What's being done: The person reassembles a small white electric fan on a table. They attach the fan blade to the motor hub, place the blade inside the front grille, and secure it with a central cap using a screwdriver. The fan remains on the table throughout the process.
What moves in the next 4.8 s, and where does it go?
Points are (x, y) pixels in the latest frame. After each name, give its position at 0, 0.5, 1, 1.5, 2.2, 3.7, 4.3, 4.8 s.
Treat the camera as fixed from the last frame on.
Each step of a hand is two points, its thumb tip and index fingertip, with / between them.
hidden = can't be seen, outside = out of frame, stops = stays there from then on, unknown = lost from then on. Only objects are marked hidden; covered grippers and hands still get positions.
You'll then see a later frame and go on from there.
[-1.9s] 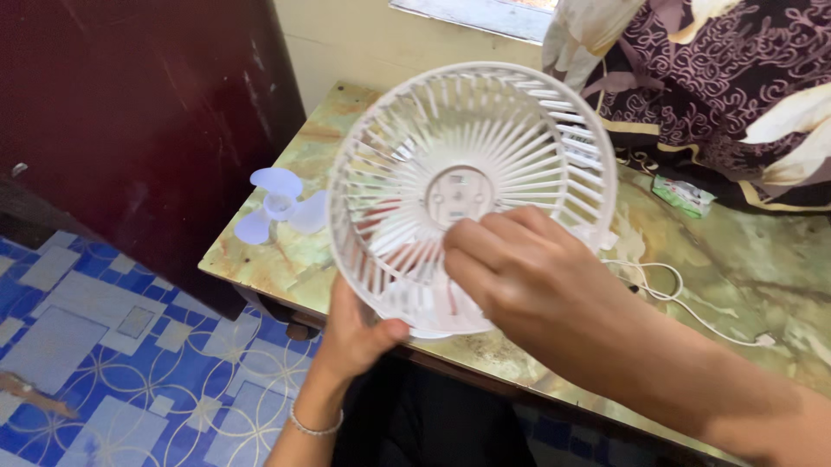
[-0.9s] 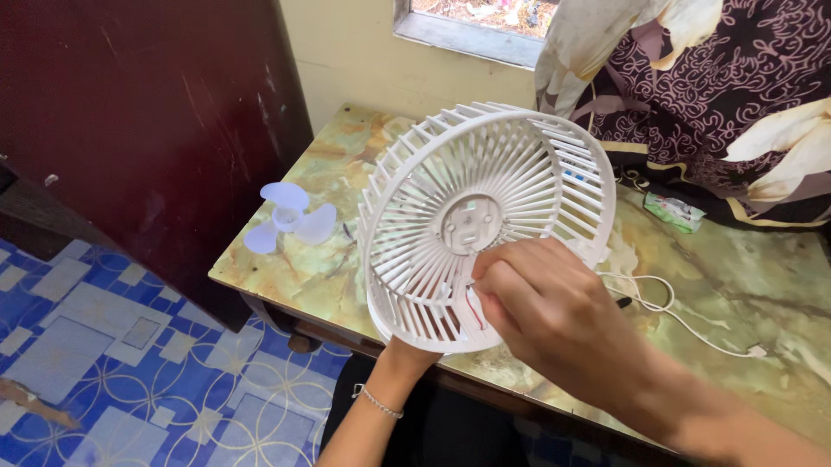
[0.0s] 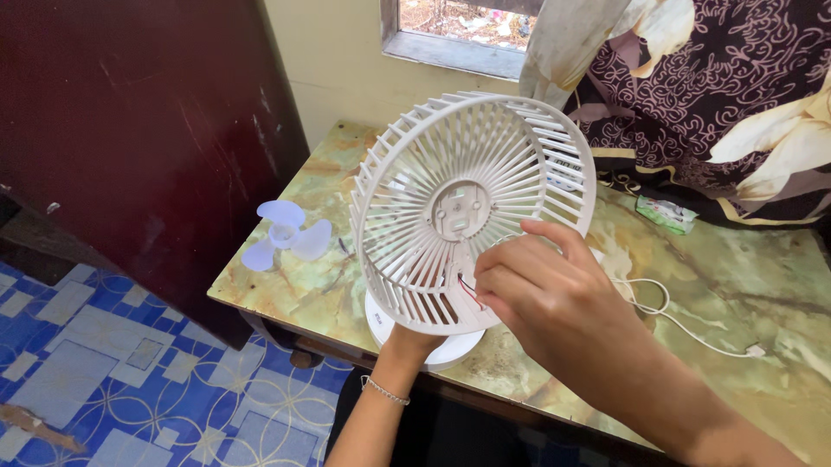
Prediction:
small white desk fan: (458, 231) (461, 229) (458, 221) (459, 215) (456, 213) (457, 209) (473, 213) (460, 258)
left hand: (475, 300)/(459, 264) (468, 298)/(458, 266) (461, 287)/(458, 259) (464, 273)/(460, 241) (458, 271)/(457, 237) (447, 259)/(444, 232) (456, 264)/(459, 230) (489, 311)/(484, 291)
right hand: (486, 302)/(484, 291) (483, 300)/(480, 284) (471, 291)/(464, 278) (470, 275)/(469, 266) (472, 267)/(474, 253) (476, 260)/(477, 252) (480, 256)/(493, 229) (511, 285)/(517, 264)

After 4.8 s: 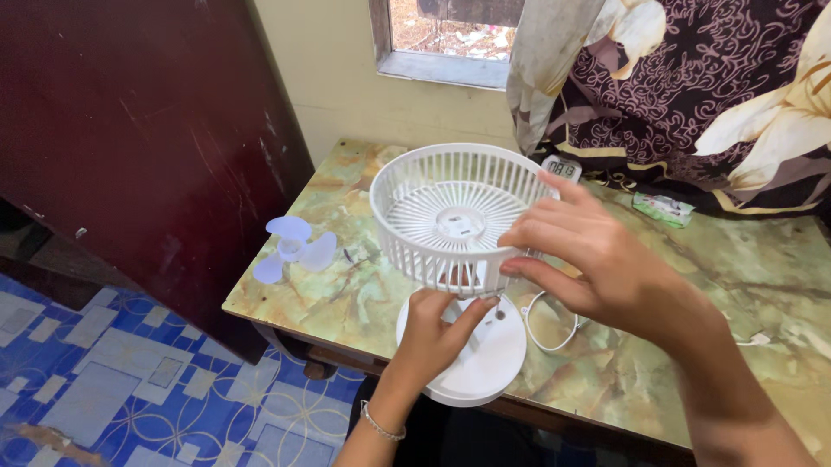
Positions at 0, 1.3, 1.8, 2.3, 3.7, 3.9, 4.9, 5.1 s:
small white desk fan: (460, 253) (436, 269) (441, 262) (461, 264) (542, 232) (539, 233) (542, 228) (536, 227)
black-handled screwdriver: hidden (615, 307) (618, 299) hidden (526, 312) (515, 328) (548, 279) (544, 276)
left hand: (492, 304)/(487, 286) (483, 305)/(484, 284) (483, 299)/(490, 279) (482, 333)/(491, 305) (495, 264)/(500, 233) (492, 259)/(494, 227) stops
right hand: (508, 274)/(512, 253) (621, 320)/(612, 302) (608, 306)/(609, 290) (494, 305)/(491, 282) (525, 305)/(497, 289) (506, 343)/(480, 325) (533, 280)/(555, 286) (535, 279)/(555, 287)

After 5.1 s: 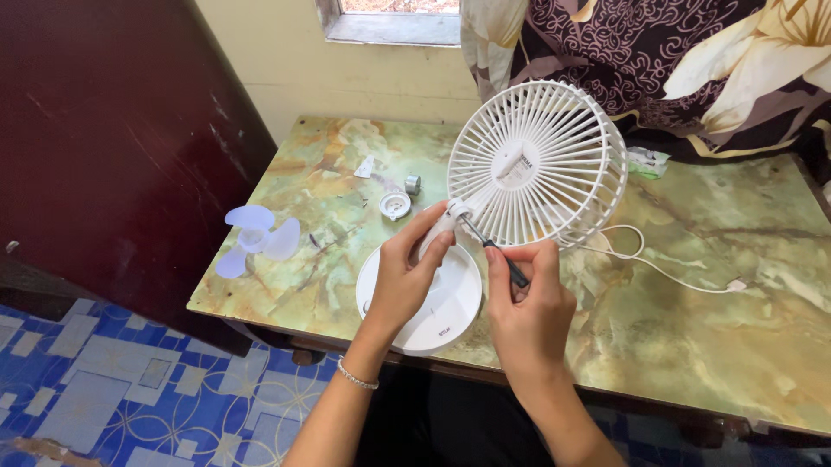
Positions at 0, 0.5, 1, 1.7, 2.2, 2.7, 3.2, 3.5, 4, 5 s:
small white desk fan: (493, 198) (495, 196) (485, 187) (493, 188) (500, 185) (502, 190) (497, 187) (493, 187) (501, 186) (463, 167)
black-handled screwdriver: (495, 250) (486, 241) (499, 237) (506, 248) (515, 241) (512, 233) (498, 240) (496, 235) (509, 247) (470, 257)
left hand: (450, 238)/(448, 205) (462, 233)/(450, 202) (468, 216)/(448, 215) (478, 216)/(460, 211) (457, 212)/(465, 212) (459, 213)/(462, 225) (448, 212)/(452, 223) (449, 214)/(451, 226) (458, 219)/(456, 207) (407, 214)/(423, 202)
right hand: (492, 254)/(513, 260) (480, 250)/(499, 258) (504, 251)/(513, 233) (523, 257)/(501, 264) (527, 259)/(533, 252) (520, 254)/(546, 259) (531, 273)/(529, 243) (540, 256)/(533, 229) (521, 264)/(524, 239) (482, 271)/(502, 263)

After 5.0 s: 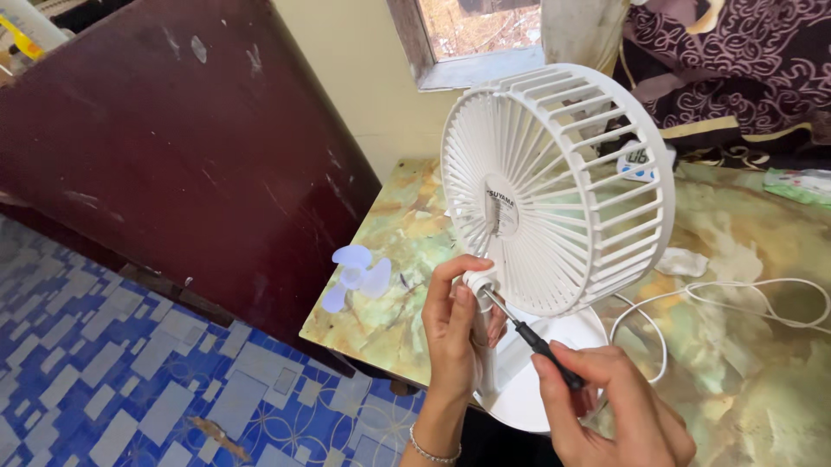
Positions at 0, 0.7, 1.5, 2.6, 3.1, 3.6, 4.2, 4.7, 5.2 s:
small white desk fan: (526, 233) (534, 239) (539, 236) (541, 305) (547, 331) (556, 338) (524, 366) (545, 363) (545, 363)
black-handled screwdriver: (530, 336) (535, 332) (543, 332) (574, 383) (756, 364) (717, 345) (714, 321) (668, 317) (674, 315)
left hand: (464, 284)/(484, 268) (469, 286)/(491, 270) (479, 285)/(496, 263) (463, 295)/(476, 279) (469, 322)/(472, 289) (465, 374)/(465, 330) (467, 301)/(479, 286) (417, 249)/(417, 232) (343, 269)/(339, 256)
right hand: (545, 353)/(567, 349) (556, 344)/(563, 358) (575, 367)/(583, 355) (594, 398)/(586, 359) (730, 367)/(719, 353) (712, 354)/(723, 344) (715, 340)/(717, 313) (663, 328)/(671, 322) (662, 325)/(673, 309)

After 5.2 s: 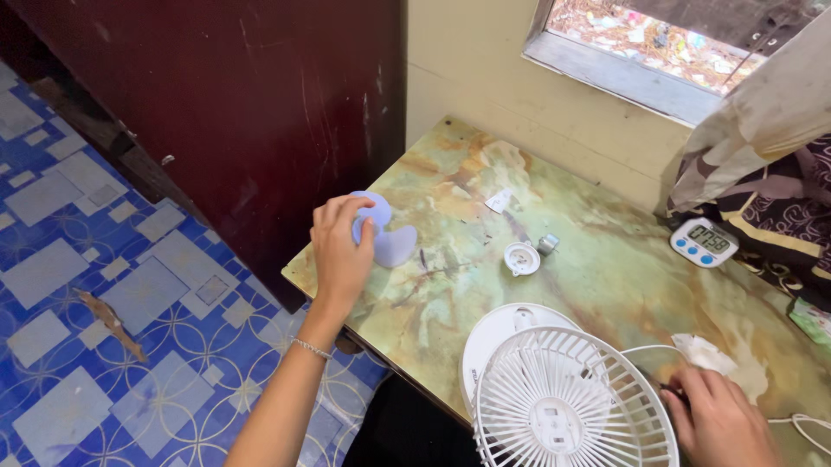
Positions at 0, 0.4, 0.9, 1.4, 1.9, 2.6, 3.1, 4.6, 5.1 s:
black-handled screwdriver: (673, 388) (667, 392) (670, 403) (624, 323) (582, 249) (598, 260) (614, 270) stops
round white motor cover: (522, 258) (522, 258) (522, 258) (522, 258) (524, 249) (518, 238) (515, 230) (601, 239) (615, 242)
small silver motor: (548, 244) (548, 244) (548, 244) (548, 244) (548, 244) (554, 252) (607, 210) (618, 240) (632, 246)
left hand: (370, 221)/(371, 205) (474, 217)/(479, 200) (494, 210)/(499, 203) (543, 246)/(547, 217) (524, 273)/(530, 226) (521, 260)/(528, 210) (522, 254)/(517, 207) (599, 276)/(613, 208) (602, 277)/(623, 209)
right hand: (661, 394)/(677, 384) (663, 399)/(680, 391) (669, 411)/(681, 397) (695, 284)/(684, 274) (586, 260)/(595, 251) (550, 258)/(546, 239) (607, 228)/(611, 203) (609, 265)/(639, 229) (628, 270)/(652, 233)

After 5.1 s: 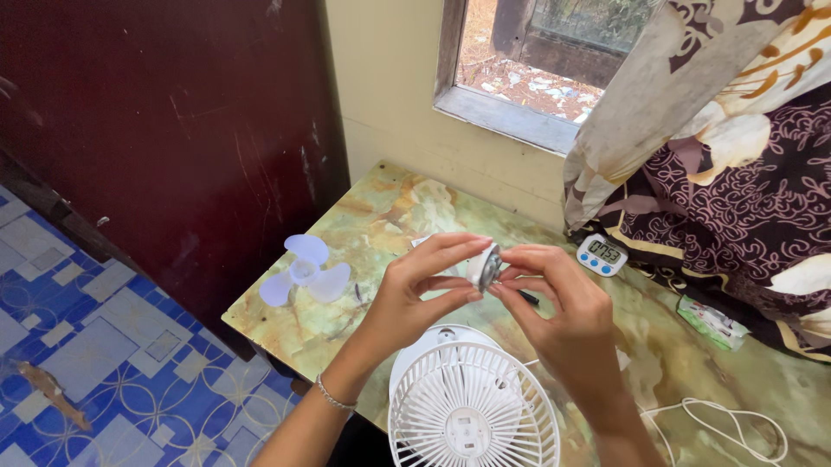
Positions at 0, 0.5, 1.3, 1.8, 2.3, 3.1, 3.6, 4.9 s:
round white motor cover: (480, 266) (495, 265) (489, 271) (488, 277) (487, 256) (497, 256) (502, 250) (488, 264)
small silver motor: (492, 269) (497, 267) (488, 275) (488, 281) (491, 261) (512, 256) (513, 257) hidden
left hand: (475, 296)/(483, 239) (474, 279)/(484, 238) (476, 279)/(483, 254) (473, 267)/(485, 256) (470, 272)/(474, 239) (477, 283)/(491, 256) (474, 302)/(491, 272) (483, 287)/(489, 243)
right hand: (494, 289)/(505, 257) (512, 279)/(532, 236) (501, 287)/(505, 257) (503, 284)/(499, 258) (493, 289)/(505, 253) (502, 271)/(515, 247) (507, 269)/(520, 244) (486, 289)/(516, 259)

